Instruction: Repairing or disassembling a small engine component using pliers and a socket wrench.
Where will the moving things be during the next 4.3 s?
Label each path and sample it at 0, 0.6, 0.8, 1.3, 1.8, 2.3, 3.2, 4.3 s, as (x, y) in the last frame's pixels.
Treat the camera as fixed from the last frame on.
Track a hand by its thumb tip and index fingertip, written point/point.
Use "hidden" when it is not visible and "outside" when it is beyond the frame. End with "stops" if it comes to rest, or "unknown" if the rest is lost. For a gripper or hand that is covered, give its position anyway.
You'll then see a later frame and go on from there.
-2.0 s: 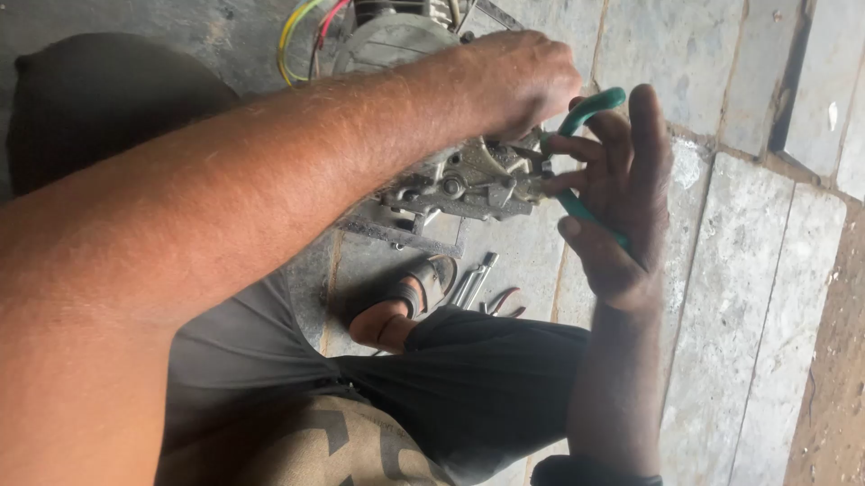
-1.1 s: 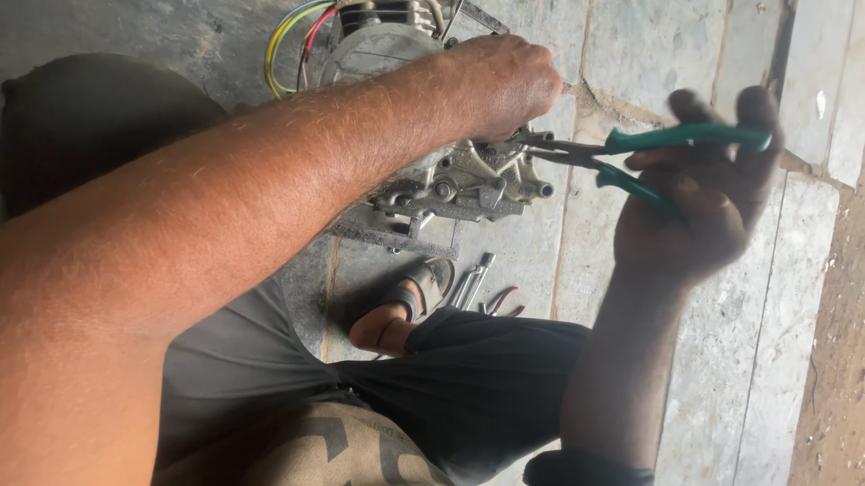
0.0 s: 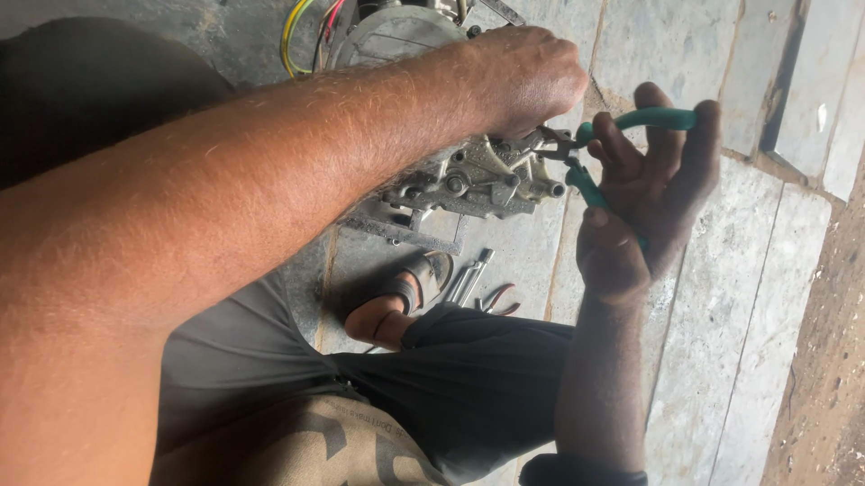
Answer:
green-handled needle-nose pliers: (589, 153) (575, 145) (574, 146) (566, 131) (566, 124) (623, 133) (588, 145) (564, 141)
left hand: (530, 99)/(529, 99) (515, 110)/(521, 98) (519, 101)/(530, 94) (523, 96)/(528, 90) (527, 97)/(538, 84) (533, 83)/(523, 85) (524, 92)/(522, 84) (529, 95)/(529, 77)
right hand: (600, 196)/(714, 114) (577, 179)/(691, 101) (572, 183)/(683, 105) (561, 147)/(667, 75) (573, 146)/(656, 67) (632, 178)/(777, 88) (588, 172)/(723, 97) (560, 184)/(708, 119)

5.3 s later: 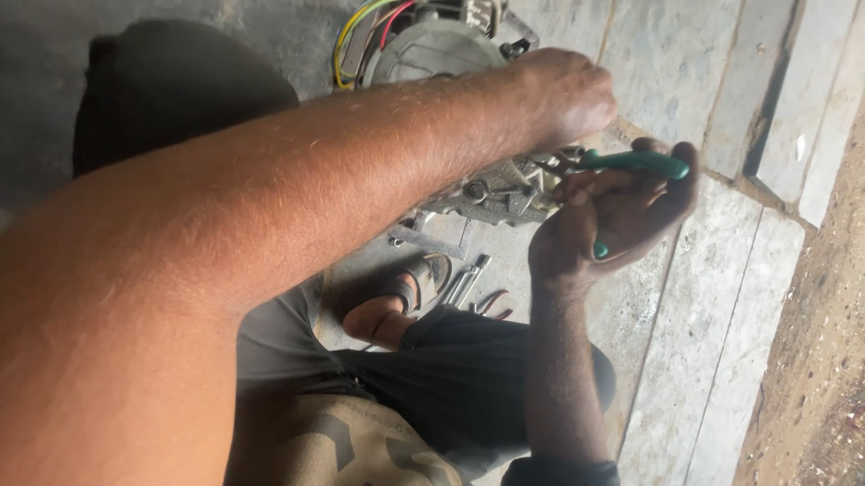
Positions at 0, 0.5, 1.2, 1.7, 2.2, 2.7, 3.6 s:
green-handled needle-nose pliers: (595, 170) (658, 236) (649, 228) (666, 237) (654, 271) (654, 274) (684, 233)
left hand: (557, 115)/(551, 111) (543, 129)/(530, 138) (520, 163)/(543, 117) (518, 155)/(530, 126) (522, 154)/(528, 132) (522, 144)/(528, 109) (552, 80)/(563, 46)
right hand: (581, 192)/(684, 152) (683, 273)/(775, 239) (667, 266)/(753, 231) (723, 273)/(784, 241) (752, 282)/(727, 255) (739, 270)/(711, 246) (779, 264)/(822, 232)

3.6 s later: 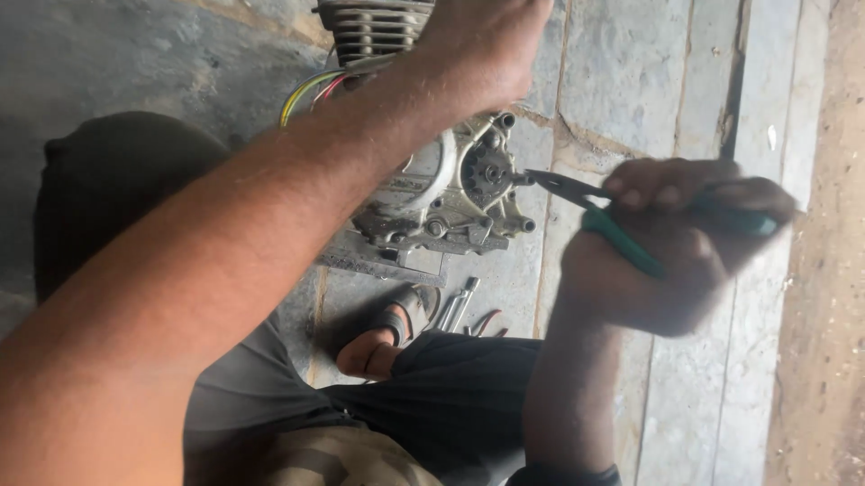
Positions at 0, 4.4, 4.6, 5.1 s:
green-handled needle-nose pliers: (615, 211) (603, 206) (602, 167) (581, 174)
left hand: (503, 78)/(508, 44) (440, 126)/(423, 123) (514, 156)/(520, 155) (530, 140)/(542, 124)
right hand: (703, 231)/(741, 193) (593, 212)/(604, 219) (571, 198)/(578, 182) (537, 163)/(550, 149)

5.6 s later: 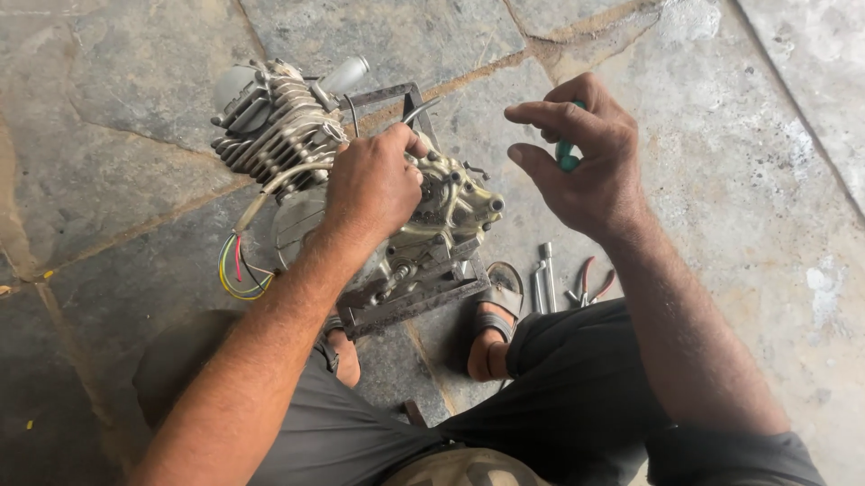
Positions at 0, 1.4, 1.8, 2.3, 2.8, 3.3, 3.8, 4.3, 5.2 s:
green-handled needle-nose pliers: (568, 151) (571, 228) (575, 231) (542, 231) (510, 231) (478, 232) (483, 208) (515, 176) (484, 181)
left hand: (412, 167)/(419, 151) (418, 192)/(417, 177) (417, 187)/(414, 158) (412, 188)/(414, 167) (417, 189)/(417, 178) (414, 190)/(417, 194) (414, 193)/(411, 193) (401, 176)/(414, 195) (416, 170)/(417, 187)
right hand: (510, 152)/(512, 117) (500, 227)/(445, 210) (508, 233)/(449, 212) (499, 231)/(439, 206) (492, 232)/(431, 194) (488, 229)/(436, 186) (480, 216)/(444, 169) (538, 158)/(527, 102) (516, 154)/(524, 99)

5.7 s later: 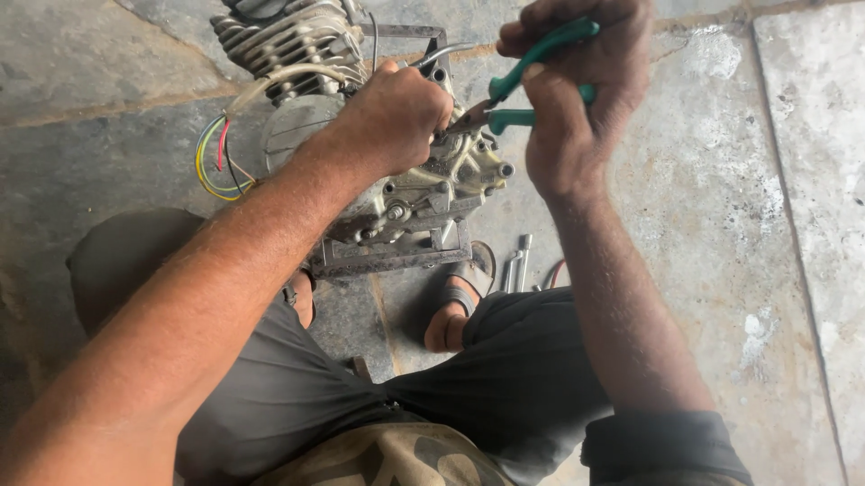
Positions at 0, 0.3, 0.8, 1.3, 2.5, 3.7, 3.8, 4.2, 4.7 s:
green-handled needle-nose pliers: (507, 104) (474, 112) (461, 128) (467, 95) (476, 79) (453, 97) (446, 96) (459, 105) (450, 125)
left hand: (424, 125)/(433, 132) (426, 134)/(426, 136) (442, 114)/(436, 120) (441, 114)/(437, 118) (423, 127)/(424, 130) (436, 121)/(430, 132) (435, 129)/(431, 137) (437, 119)/(432, 132) (454, 123)/(436, 126)
right hand: (540, 72)/(562, 11) (503, 83)/(500, 53) (500, 112)/(484, 72) (502, 39)/outside outside (462, 43)/outside (466, 37)/outside (470, 75)/(481, 35) (474, 93)/(498, 60)

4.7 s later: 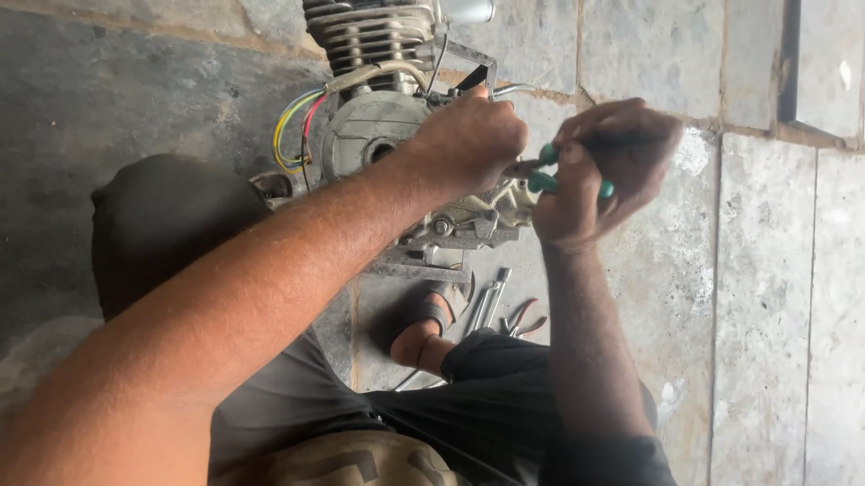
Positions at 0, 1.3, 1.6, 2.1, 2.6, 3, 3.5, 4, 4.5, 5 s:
green-handled needle-nose pliers: (550, 167) (543, 144) (548, 149) (573, 161) (571, 141) (556, 140) (554, 141) (556, 154) (563, 154) (564, 161)
left hand: (506, 159)/(490, 157) (522, 161)/(505, 160) (520, 154)/(506, 156) (505, 131)/(494, 133) (491, 117)/(483, 130) (496, 127)/(482, 139) (511, 132)/(488, 135) (512, 131)/(494, 136) (506, 129)/(495, 140) (503, 137)/(491, 146)
right hand: (583, 148)/(618, 130) (579, 113)/(603, 86) (596, 140)/(577, 102) (631, 134)/(639, 109) (615, 121)/(632, 86) (605, 118)/(610, 80) (595, 122)/(588, 97) (595, 143)/(587, 105) (597, 139)/(589, 111) (605, 148)/(602, 114)

